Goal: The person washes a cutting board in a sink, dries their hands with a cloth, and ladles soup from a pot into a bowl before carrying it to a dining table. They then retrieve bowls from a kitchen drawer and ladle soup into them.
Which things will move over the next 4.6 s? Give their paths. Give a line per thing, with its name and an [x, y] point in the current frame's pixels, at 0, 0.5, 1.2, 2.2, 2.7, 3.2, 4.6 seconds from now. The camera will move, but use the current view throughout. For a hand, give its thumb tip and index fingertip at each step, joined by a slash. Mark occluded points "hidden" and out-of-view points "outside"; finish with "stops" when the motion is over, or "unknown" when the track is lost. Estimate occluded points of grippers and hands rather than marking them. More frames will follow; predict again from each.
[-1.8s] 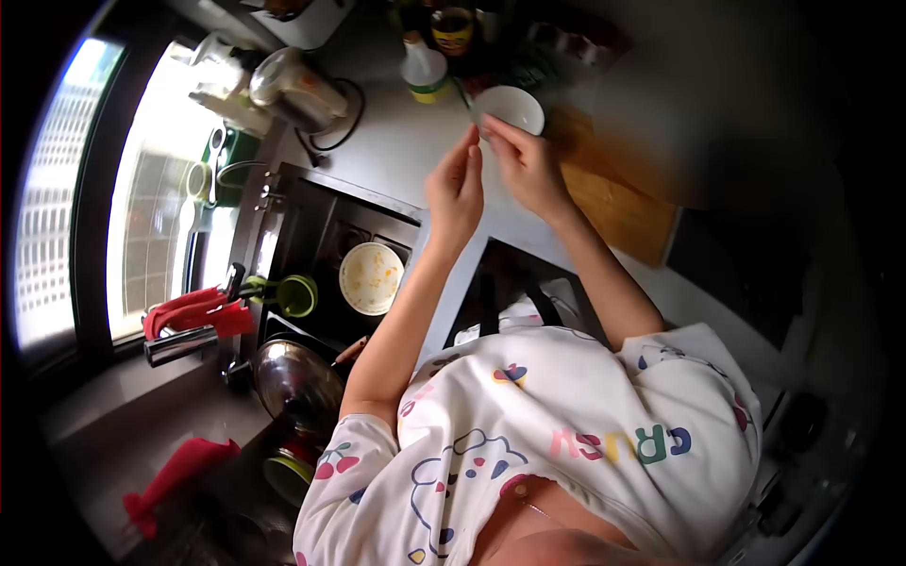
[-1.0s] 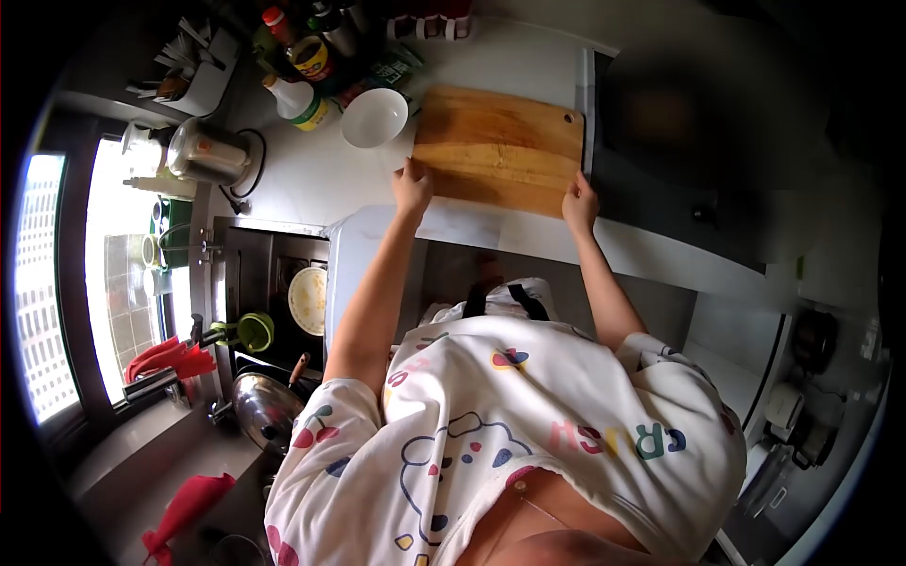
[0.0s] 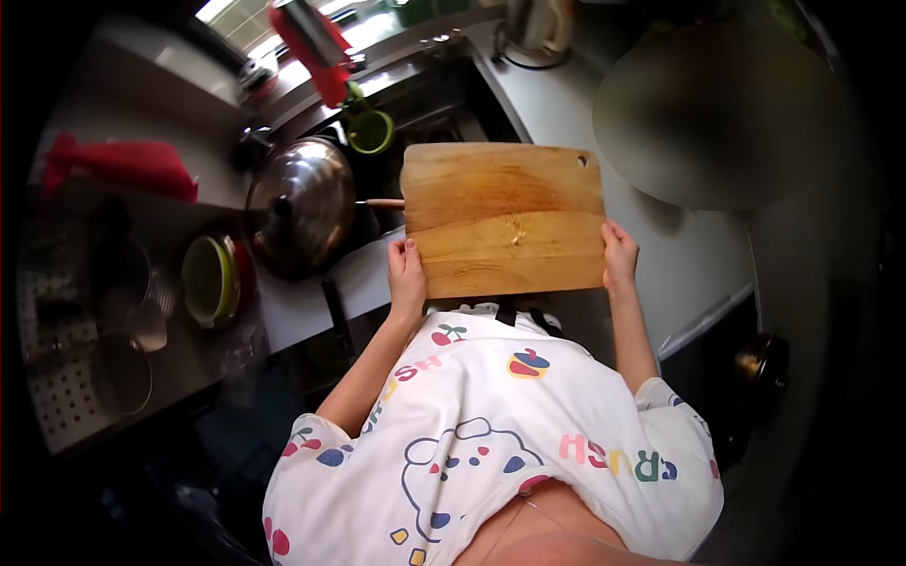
wooden cutting board: [504, 218] [419, 138] [424, 106] [399, 115] [400, 116] [391, 113] [369, 95]
left hand: [409, 239]/[415, 243] [348, 192]/[362, 195] [355, 159]/[365, 171] [350, 172]/[334, 172] [371, 102]/[358, 94] [381, 84]/[367, 66] [351, 131]/[341, 120]
right hand: [604, 225]/[602, 218] [529, 111]/[525, 107] [508, 85]/[506, 100] [484, 95]/[479, 105] [476, 87]/[470, 99] [468, 79]/[464, 92] [356, 109]/[349, 100]

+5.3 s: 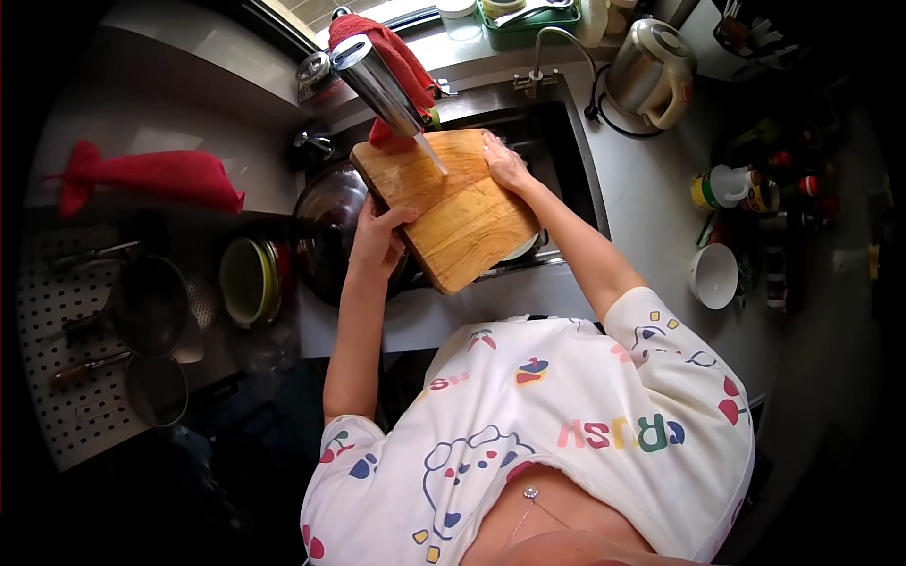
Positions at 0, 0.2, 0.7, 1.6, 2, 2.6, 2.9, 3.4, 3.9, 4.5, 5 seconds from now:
wooden cutting board: [450, 202] [456, 200] [434, 196] [511, 176] [484, 172] [491, 179] [453, 211] [471, 214] [478, 200] [448, 204] [450, 210]
left hand: [413, 210]/[400, 182] [420, 205]/[406, 176] [373, 218]/[373, 183] [548, 124]/[508, 102] [494, 171]/[465, 147] [399, 197]/[405, 182] [388, 236]/[395, 213] [475, 214]/[462, 193] [463, 200]/[455, 179] [431, 218]/[424, 196] [385, 253]/[382, 214]
right hand: [483, 147]/[485, 132] [430, 174]/[424, 148] [534, 168]/[519, 176] [577, 157]/[569, 148] [545, 141]/[540, 137] [600, 154]/[584, 159] [529, 179]/[529, 188] [442, 161]/[436, 151] [451, 139]/[447, 122] [431, 127]/[431, 90] [524, 154]/[519, 163]

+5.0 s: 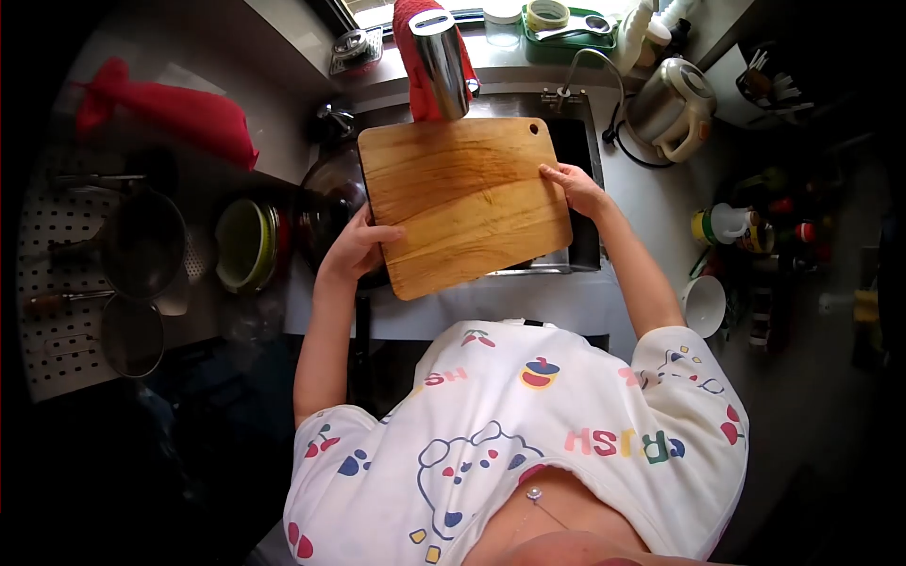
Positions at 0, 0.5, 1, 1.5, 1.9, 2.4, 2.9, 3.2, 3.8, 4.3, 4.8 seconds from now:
wooden cutting board: [467, 202] [502, 172] [477, 183] [444, 191] [193, 384] [138, 463] [129, 451] [132, 452] [140, 444] [134, 408] [127, 401]
left hand: [401, 231]/[403, 194] [411, 211]/[400, 190] [436, 200]/[442, 180] [436, 218]/[441, 209] [287, 339]/[297, 319] [201, 444]/[208, 427] [179, 431]/[189, 414] [178, 431]/[190, 412] [177, 424]/[188, 412] [178, 375]/[187, 361] [183, 376]/[195, 353]
right hand: [544, 163]/[536, 171] [630, 169]/[634, 144] [551, 181]/[561, 122] [497, 164]/[487, 84] [118, 365]/[76, 369] [82, 442]/[65, 438] [73, 424]/[58, 408] [79, 424]/[63, 407] [92, 425]/[76, 403] [95, 418]/[72, 406] [120, 396]/[96, 375]

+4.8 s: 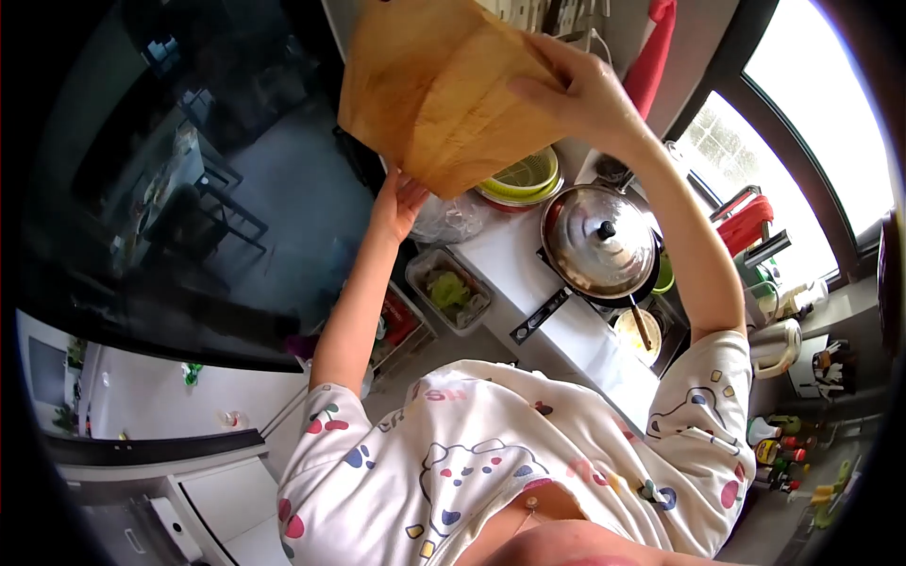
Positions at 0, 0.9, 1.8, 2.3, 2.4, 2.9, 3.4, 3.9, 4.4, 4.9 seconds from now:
wooden cutting board: [446, 88] [407, 90] stops
red hand towel with hanging loop: [650, 59] [650, 59] [695, 115] [681, 108] [680, 106] [688, 78] [663, 93] [696, 95] [665, 102] [624, 71]
left hand: [393, 163]/[414, 168] [640, 150]/[635, 124] [720, 64]/[747, 84] [737, 72]/[730, 83] [734, 92]/[729, 89] [705, 88]/[708, 81] [694, 76]/[713, 76] [701, 68]/[700, 77] [673, 73]/[664, 75] [615, 257]/[614, 258]
right hand: [521, 84]/[517, 38] [650, 124]/[645, 122] [720, 111]/[713, 90] [721, 95]/[714, 79] [690, 88]/[685, 76] [714, 78]/[698, 67] [695, 75]/[707, 58] [710, 93]/[708, 81] [670, 142]/[665, 139] [661, 326]/[645, 323]

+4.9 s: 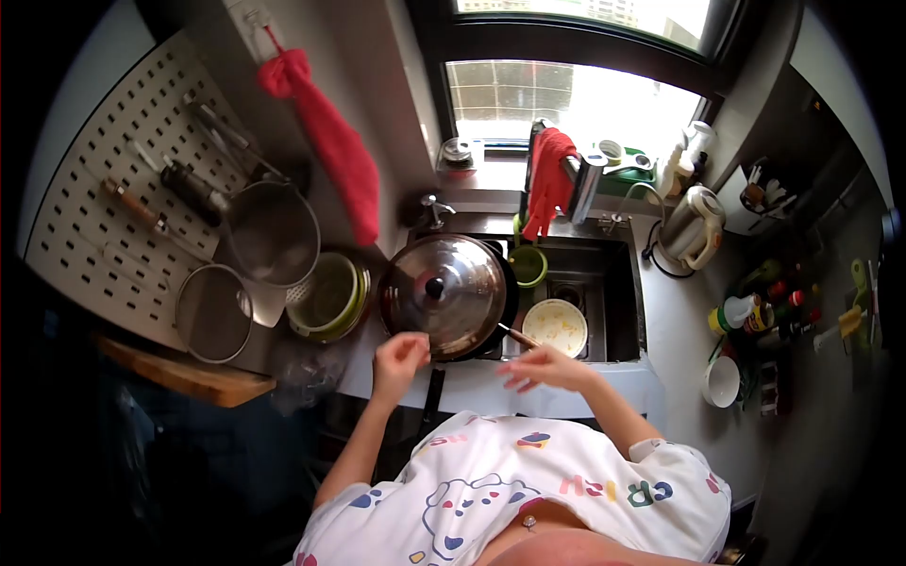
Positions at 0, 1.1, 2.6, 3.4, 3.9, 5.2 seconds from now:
left hand: [423, 342]/[427, 340] [488, 483]/[492, 472] [581, 516]/[580, 514] outside outside outside
right hand: [512, 369]/[500, 370] [558, 486]/[552, 474] outside outside outside outside

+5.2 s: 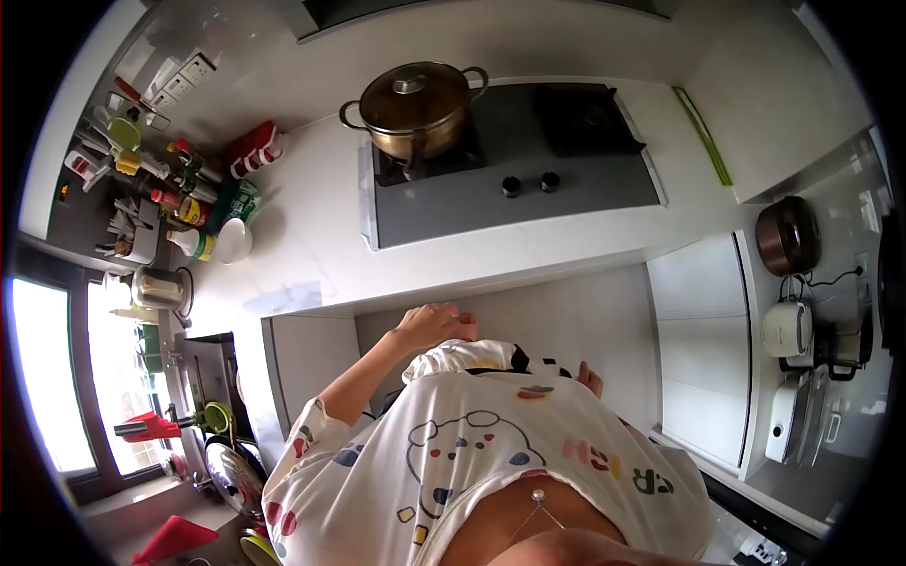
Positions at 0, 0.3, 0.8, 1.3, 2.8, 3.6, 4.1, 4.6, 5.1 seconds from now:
brown glass pot lid: [413, 95] [413, 95] [415, 93] [415, 105] [301, 202] stops
small white bowl: [232, 241] [232, 241] [232, 241] [232, 241] [232, 241] [232, 241] [233, 242] [209, 285] [178, 354]
left hand: [455, 326]/[453, 316] [406, 270]/[410, 261] [420, 70]/[410, 64] [419, 81]/[405, 76] [281, 212]/[299, 203] [266, 233]/[273, 226] [241, 256]/[236, 257] [219, 305]/[230, 289] [193, 355]/[188, 337]
right hand: [581, 364]/[578, 383] [568, 329]/[573, 341] [434, 71]/[428, 61] [424, 66]/[414, 66] [329, 196]/[330, 190] [327, 201]/[329, 191] [341, 197]/[344, 198] [207, 281]/[209, 260] [180, 363]/[168, 343]

